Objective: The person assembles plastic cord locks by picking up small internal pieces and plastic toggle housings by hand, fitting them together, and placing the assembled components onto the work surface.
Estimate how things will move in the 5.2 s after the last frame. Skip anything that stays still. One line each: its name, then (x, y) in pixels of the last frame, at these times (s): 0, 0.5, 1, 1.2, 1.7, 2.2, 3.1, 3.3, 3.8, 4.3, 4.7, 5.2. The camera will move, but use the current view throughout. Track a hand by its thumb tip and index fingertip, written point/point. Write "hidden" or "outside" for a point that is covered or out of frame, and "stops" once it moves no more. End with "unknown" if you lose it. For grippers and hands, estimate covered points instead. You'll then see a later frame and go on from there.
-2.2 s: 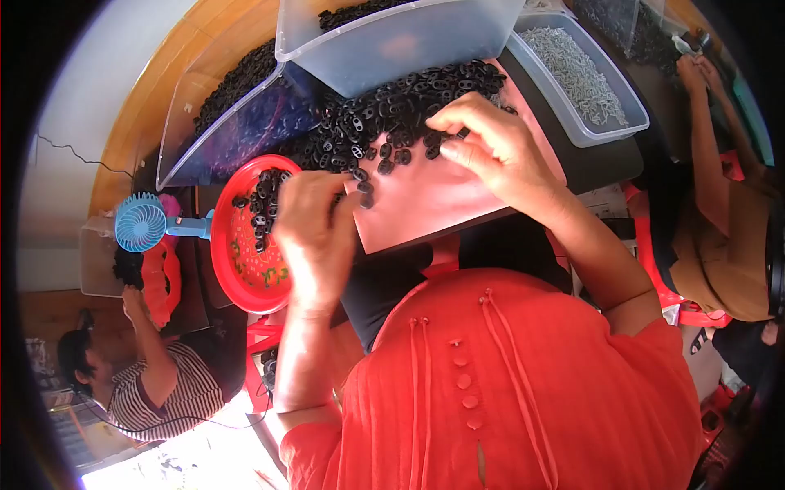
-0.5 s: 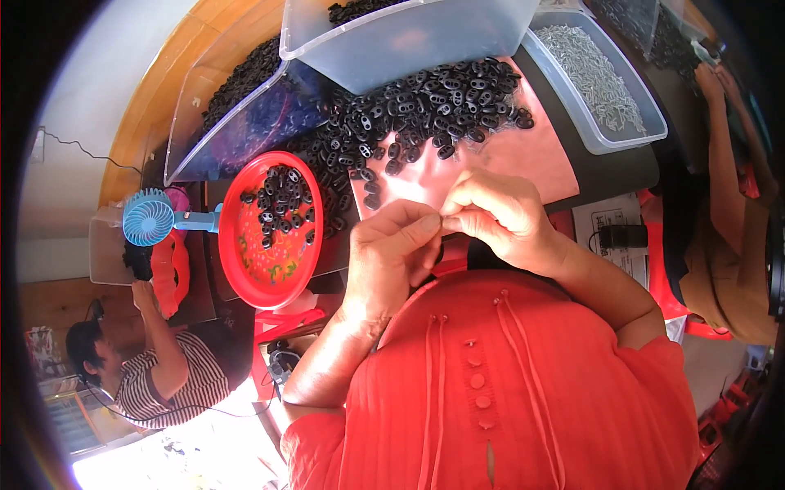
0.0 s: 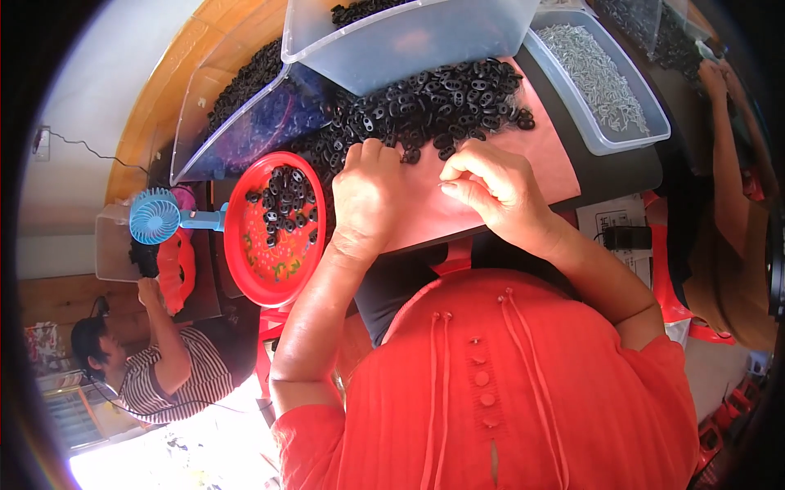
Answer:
black cord lock plunger: hidden (411, 167) (413, 156) (428, 169) (421, 180) (414, 185) (415, 195) (418, 197) (417, 198) (414, 206) (421, 202) (421, 205)
left hand: (394, 165)/(392, 158) (408, 163)/(405, 164) (406, 158)/(404, 160) (417, 166)/(418, 162) (424, 187)/(419, 179) (412, 190)/(416, 189) (411, 199)/(414, 200) (415, 201)/(418, 202) (414, 201)/(417, 201) (415, 209)/(417, 208) (414, 204)/(419, 204) (419, 208)/(423, 206)
right hand: (451, 183)/(465, 179) (457, 178)/(462, 174) (458, 175)/(465, 169) (443, 158)/(451, 152) (426, 170)/(432, 168) (417, 182)/(429, 176) (430, 191)/(437, 187) (427, 193)/(434, 190) (427, 193)/(432, 187) (424, 207)/(434, 203) (431, 200)/(435, 193) (428, 204)/(430, 200)

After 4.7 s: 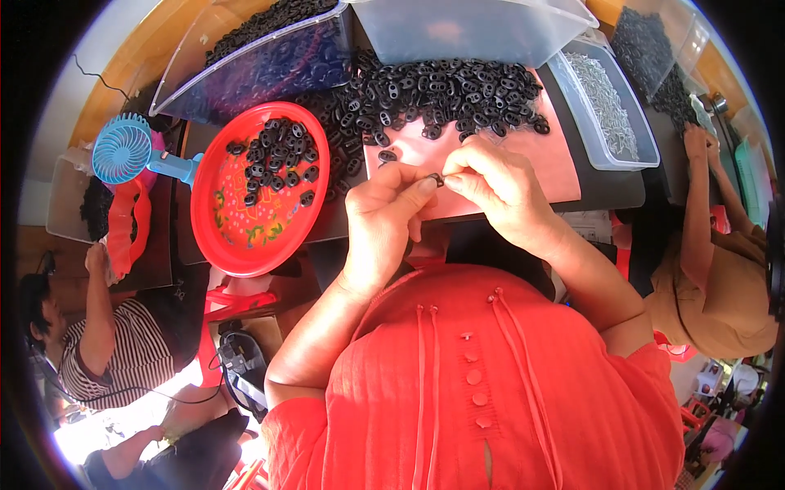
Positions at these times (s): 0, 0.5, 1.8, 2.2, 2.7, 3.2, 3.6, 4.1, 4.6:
black cord lock plunger: (435, 180) (434, 184) (411, 168) (391, 112) (416, 159) (425, 161) (426, 162) (429, 163) (432, 165)
black cord lock housing: hidden hidden (464, 161) (455, 153) (441, 140) (439, 151) stops
left hand: (429, 181)/(433, 182) (433, 186)/(435, 185) (404, 169)/(411, 172) (383, 115)/(397, 118) (408, 159)/(415, 159) (420, 166)/(422, 167) (423, 167)/(425, 170) stops
right hand: (451, 179)/(457, 172) (446, 183)/(452, 178) (470, 163)/(467, 148) (411, 200)/(412, 187) (450, 140)/(447, 131) (449, 148)/(441, 143) (447, 150)/(440, 143) (450, 147)/(442, 138) (445, 147)/(443, 149)

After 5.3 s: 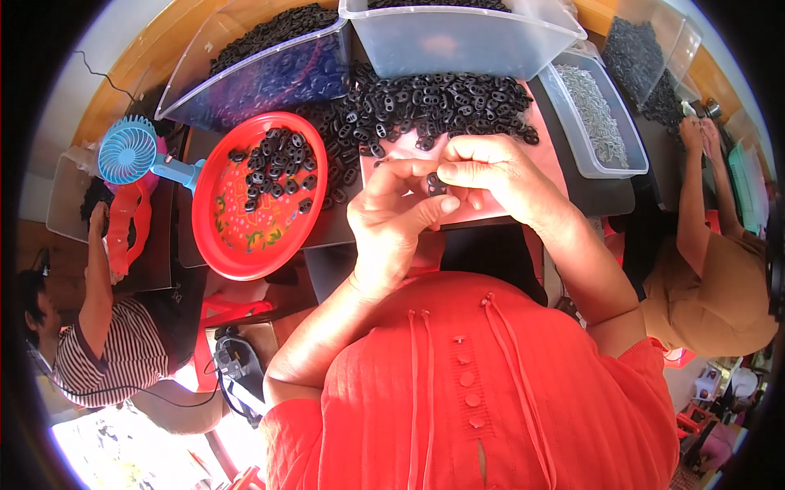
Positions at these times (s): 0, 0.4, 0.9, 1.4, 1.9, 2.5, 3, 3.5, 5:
black cord lock housing: (435, 183) (436, 197) (436, 199) (425, 213) hidden hidden hidden hidden hidden
left hand: (447, 201)/(434, 171) (449, 213)/(436, 184) (449, 220)/(436, 189) (449, 236)/(426, 211) (293, 161)/(286, 137) (437, 172)/(434, 167) (431, 179)/(432, 168) (300, 163)/(300, 148) (392, 199)/(404, 205)
right hand: (443, 170)/(446, 184) (443, 181)/(448, 198) (445, 184)/(445, 205) (437, 196)/(440, 217) (480, 152)/(481, 159) (482, 160)/(485, 165) (481, 162)/(483, 166) (481, 164)/(485, 168) (410, 197)/(394, 171)

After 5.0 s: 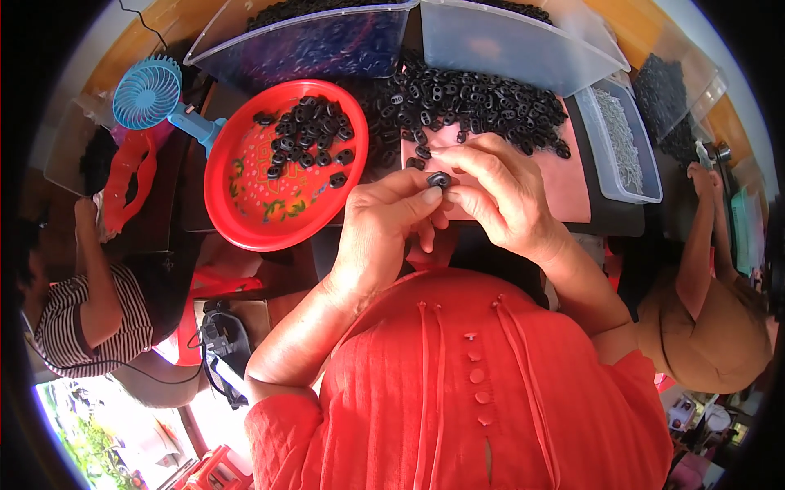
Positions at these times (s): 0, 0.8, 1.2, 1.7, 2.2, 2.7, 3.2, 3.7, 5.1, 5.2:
assembled black cord lock: (439, 181) (447, 191) (452, 197) (457, 196) (464, 201) (467, 186) (466, 201) (477, 201) stops
left hand: (433, 187)/(443, 195) (432, 190)/(439, 191) (435, 191)/(445, 193) (442, 193)/(450, 193) (437, 189)/(451, 197) (449, 194)/(457, 192) (453, 190)/(456, 191) (466, 193)/(469, 194) (455, 197)/(464, 200) (450, 198)/(464, 200)
right hand: (452, 187)/(445, 158) (454, 199)/(453, 174) (454, 202)/(452, 175) (454, 204)/(454, 177) (458, 206)/(465, 187) (467, 190)/(459, 170) (465, 212)/(457, 182) (467, 216)/(472, 186) (470, 216)/(477, 191) (471, 218)/(478, 188)

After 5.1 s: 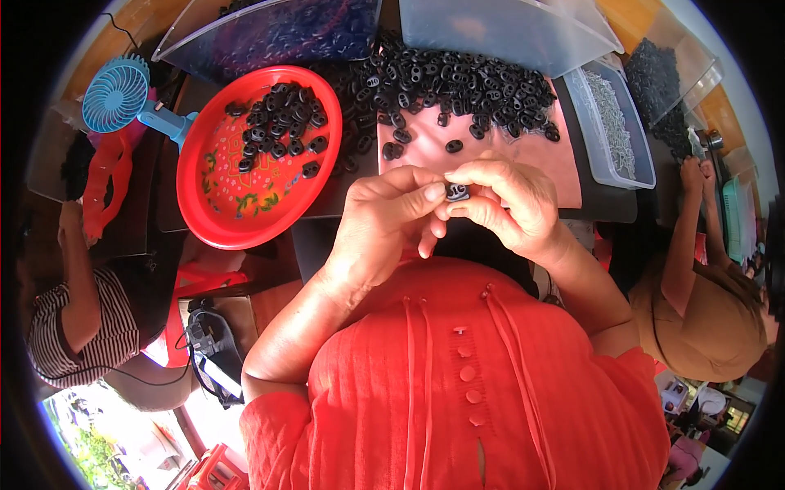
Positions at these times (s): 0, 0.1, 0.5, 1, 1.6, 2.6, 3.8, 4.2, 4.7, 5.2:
assembled black cord lock: (456, 192) (458, 192) (451, 201) (442, 200) (448, 205) hidden hidden hidden hidden hidden
left hand: (437, 184)/(447, 187) (432, 185)/(447, 187) (427, 199)/(442, 192) (422, 199)/(432, 196) (432, 204)/(436, 207) (440, 144)/(449, 137) (434, 138)/(440, 135) (437, 140)/(437, 136) (437, 149)/(447, 143) (453, 146)/(460, 140)
right hand: (453, 204)/(461, 177) (455, 207)/(462, 174) (448, 216)/(454, 186) (442, 213)/(444, 188) (443, 225)/(450, 191) (542, 159)/(547, 150) (538, 161)/(543, 156) (525, 161)/(529, 154) (522, 163)/(526, 154) (517, 162)/(525, 154)

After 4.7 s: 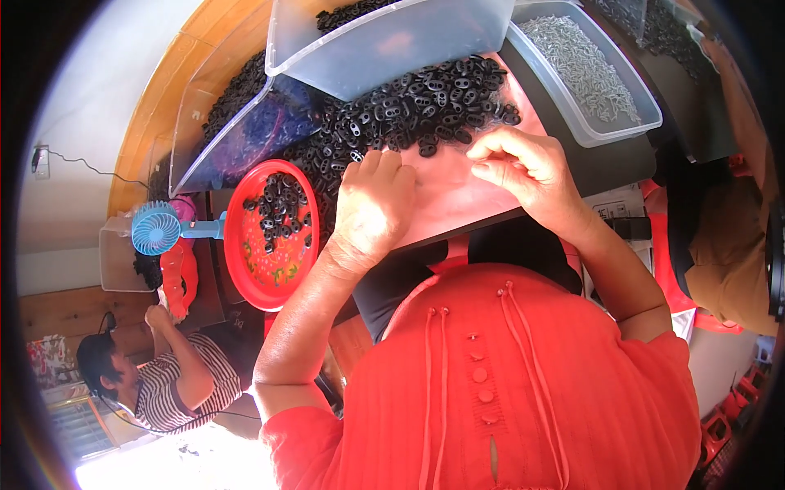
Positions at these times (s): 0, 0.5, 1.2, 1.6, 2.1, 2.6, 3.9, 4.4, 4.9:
black cord lock plunger: hidden hidden hidden hidden hidden hidden (402, 192) (405, 201) (407, 211)
left hand: (406, 183)/(408, 176) (413, 178)/(413, 172) (434, 176)/(429, 176) (443, 181)/(439, 184) (438, 191)/(439, 191) (410, 223)/(423, 224) (399, 195)/(405, 193) (398, 204)/(402, 201) (405, 216)/(407, 214)
right hand: (480, 168)/(481, 156) (467, 173)/(473, 161) (471, 161)/(475, 152) (477, 161)/(479, 152) (452, 181)/(452, 173) (427, 219)/(429, 222) (413, 190)/(417, 183) (412, 194)/(416, 191) (415, 206)/(416, 200)

